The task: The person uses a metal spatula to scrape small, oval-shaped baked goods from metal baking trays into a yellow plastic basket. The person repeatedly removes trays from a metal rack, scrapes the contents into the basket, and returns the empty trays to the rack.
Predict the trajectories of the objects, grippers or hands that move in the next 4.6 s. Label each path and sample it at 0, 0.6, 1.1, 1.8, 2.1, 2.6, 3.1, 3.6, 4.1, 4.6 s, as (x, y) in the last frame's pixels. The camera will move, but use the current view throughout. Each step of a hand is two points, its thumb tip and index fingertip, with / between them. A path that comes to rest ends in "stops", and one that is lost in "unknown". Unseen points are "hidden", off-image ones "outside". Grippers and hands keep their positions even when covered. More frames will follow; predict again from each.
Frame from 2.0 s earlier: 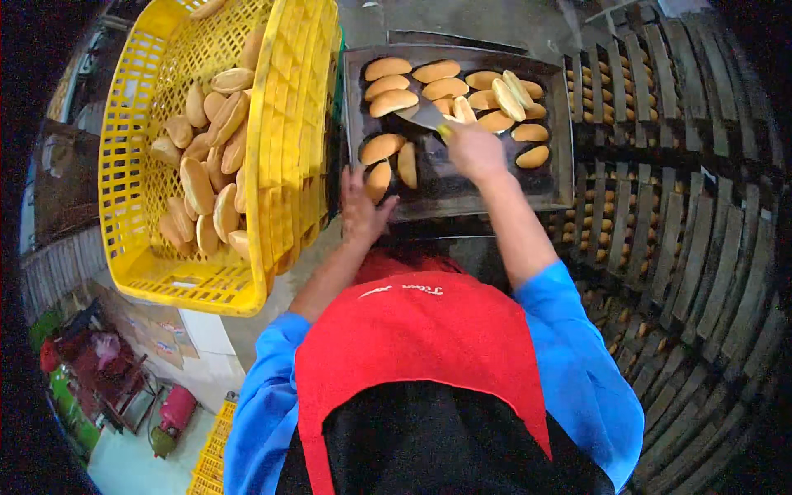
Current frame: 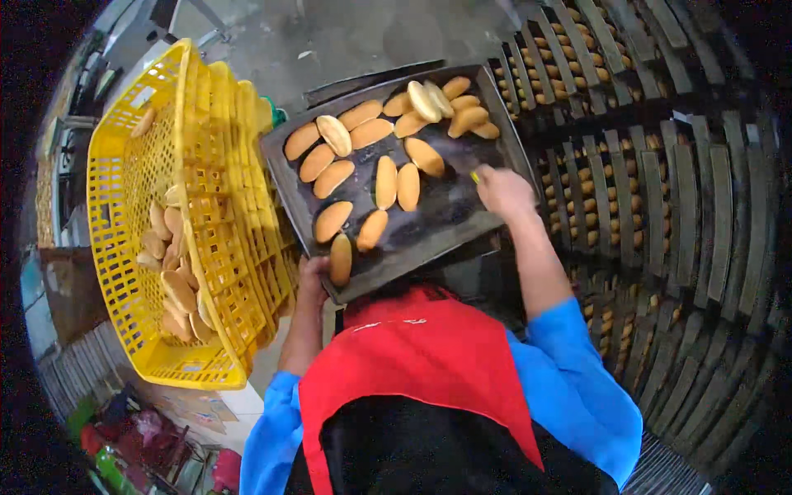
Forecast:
metal spatula with yellow handle: (465, 166) (633, 159) (386, 221) (304, 256) (300, 262) (230, 243) (633, 253) (642, 268) (638, 440) outside
dark metal baking tray: (396, 173) (313, 154) (69, 350) (60, 373) hidden hidden (583, 396) (647, 325) (615, 368) (569, 483)
left hand: (323, 258)/(325, 241) (226, 313)/(232, 268) (116, 435)/(100, 415) unknown
right hand: (484, 176)/(483, 174) (621, 234)/(634, 199) (426, 265)/(424, 238) (356, 297)/(355, 275) (353, 300)/(351, 279) (298, 305)/(297, 260) (600, 240)/(601, 233) (634, 256)/(634, 253) (733, 420)/(740, 415) outside

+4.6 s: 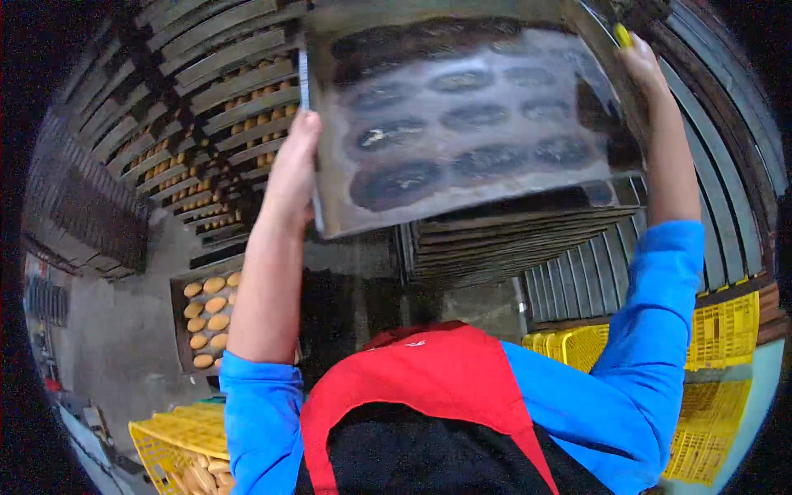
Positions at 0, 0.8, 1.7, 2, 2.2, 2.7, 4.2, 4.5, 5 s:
metal spatula with yellow handle: (610, 27) (628, 96) (619, 103) (621, 97) (620, 105) (618, 104) (634, 133) (593, 110) (507, 152)
dark metal baking tray: (464, 118) (519, 158) (521, 144) stops
left hand: (311, 113)/(327, 112) (439, 126)/(428, 130) (439, 117)/(418, 104) (431, 109)/(415, 108) (432, 112)/(417, 113) (425, 111)/(418, 114) (424, 131)/(413, 121) (427, 129)/(387, 97) (424, 132)/(391, 100)
right hand: (611, 45)/(616, 32) (633, 117)/(632, 106) (632, 119)/(625, 108) (640, 115)/(632, 106) (637, 119)/(631, 115) (636, 118)/(631, 113) (655, 154)/(654, 141) (619, 133)/(620, 121) (538, 150)/(542, 146)

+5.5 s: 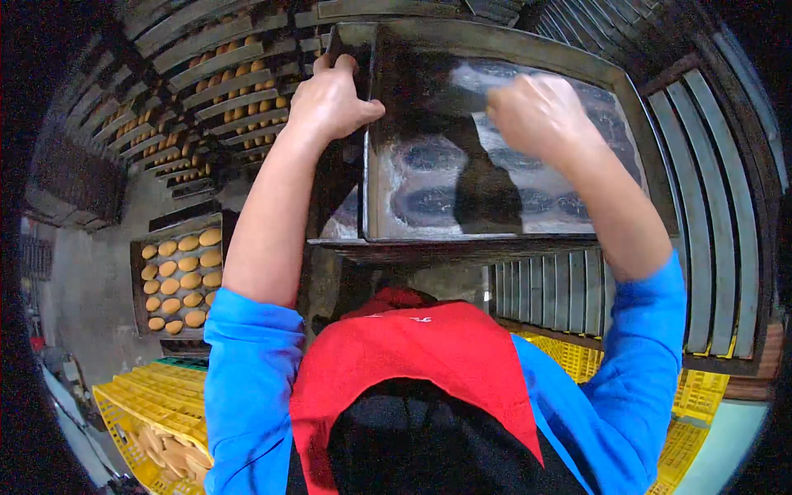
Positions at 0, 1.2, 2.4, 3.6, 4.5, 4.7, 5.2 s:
metal spatula with yellow handle: (468, 99) (588, 98) (604, 154) (457, 63) (201, 221) (208, 220) (227, 237)
dark metal baking tray: (510, 139) (507, 146) (506, 148) (489, 140) hidden hidden hidden
left hand: (370, 105)/(341, 66) (362, 110)/(339, 81) (362, 109)/(337, 83) (282, 144)/(256, 127) (265, 374)/(265, 374) (254, 363)/(256, 367) (248, 345)/(250, 352)
right hand: (502, 111)/(515, 113) (609, 105)/(616, 107) (635, 163)/(639, 164) (483, 51)/(492, 41) (197, 204)/(200, 201) (202, 198)/(203, 200) (232, 220)/(227, 219)

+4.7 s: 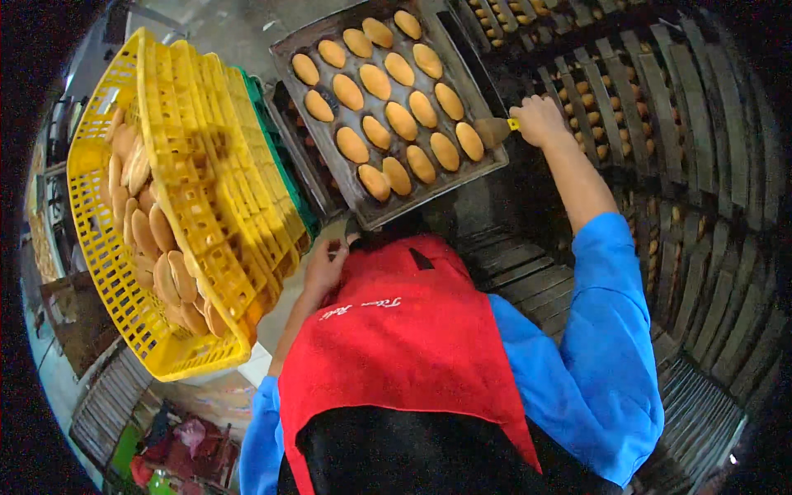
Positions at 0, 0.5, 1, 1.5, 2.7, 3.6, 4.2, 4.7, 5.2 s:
metal spatula with yellow handle: (495, 129) (480, 159) (450, 113) (400, 49) (400, 148) (349, 84) (405, 207) (338, 123) (384, 178)
left hand: (345, 248)/(336, 241) (353, 217)/(344, 219) (359, 222)/(348, 216) (360, 225)/(351, 219) (363, 220)/(352, 211) (365, 223)/(358, 216) (371, 218)/(361, 215) (367, 223)/(362, 216) (373, 217)/(366, 213)
right hand: (523, 120)/(518, 116) (504, 167)/(501, 156) (459, 134)/(462, 127) (421, 50)/(422, 47) (435, 157)/(431, 148) (359, 105)/(361, 98) (433, 227)/(428, 214) (342, 137)/(343, 125) (404, 191)/(409, 181)

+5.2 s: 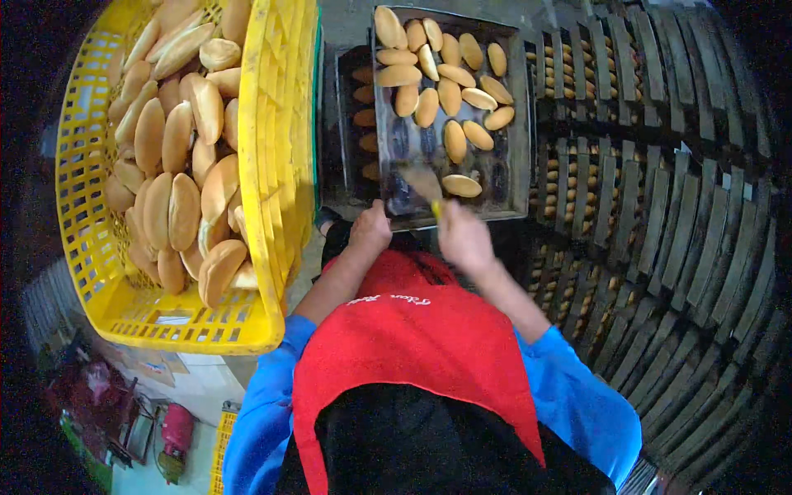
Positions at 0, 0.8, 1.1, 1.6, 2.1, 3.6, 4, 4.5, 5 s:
metal spatula with yellow handle: (427, 189) (455, 83) (470, 85) (499, 195) (479, 170) (426, 163) (432, 198) (447, 208) (447, 196)
left hand: (386, 219)/(378, 212) (377, 224)/(368, 215) (377, 225)/(367, 216) (373, 224)/(364, 214) (371, 223)/(362, 214) (381, 220)/(374, 211) stops
right hand: (443, 210)/(448, 202) (449, 95)/(451, 96) (500, 100)/(498, 97) (513, 224)/(513, 213) (489, 195)/(491, 191) (441, 190)/(440, 184) (453, 227)/(449, 215) (467, 241)/(464, 230) (471, 230)/(466, 216)

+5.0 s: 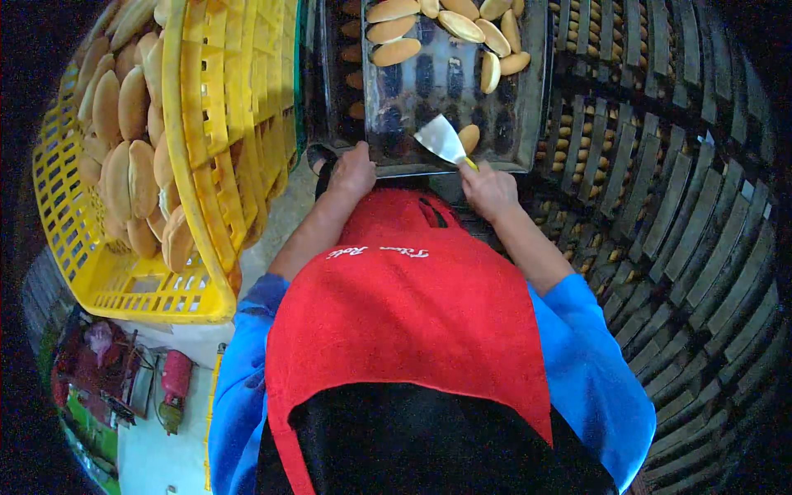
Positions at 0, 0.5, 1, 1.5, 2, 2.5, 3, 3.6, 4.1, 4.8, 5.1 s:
metal spatula with yellow handle: (444, 141) (463, 117) (472, 75) (467, 8) outside (490, 0) (482, 5) outside (511, 17) (494, 85) (637, 91)
dark metal baking tray: (454, 68) (451, 68) (450, 63) (449, 61) (450, 59) (449, 62) (447, 61) (441, 60) (443, 61) (448, 59) (496, 43)
left hand: (370, 163)/(362, 154) (368, 165)/(360, 156) (368, 166)/(359, 157) (366, 165)/(357, 156) (365, 166)/(356, 157) (367, 166)/(357, 157) (366, 164)/(358, 155) (365, 166)/(357, 156) (367, 165)/(358, 156) (384, 109)/(361, 116) (409, 107)/(395, 110)
right hand: (468, 180)/(464, 165) (468, 143)/(471, 137) (481, 91)/(483, 90) (475, 29)/(474, 28) (449, 2)/(447, 3) (499, 12)/(503, 14) (495, 13)/(495, 14) outside (516, 34)/(517, 38) (512, 100)/(511, 101) (631, 133)/(646, 125)

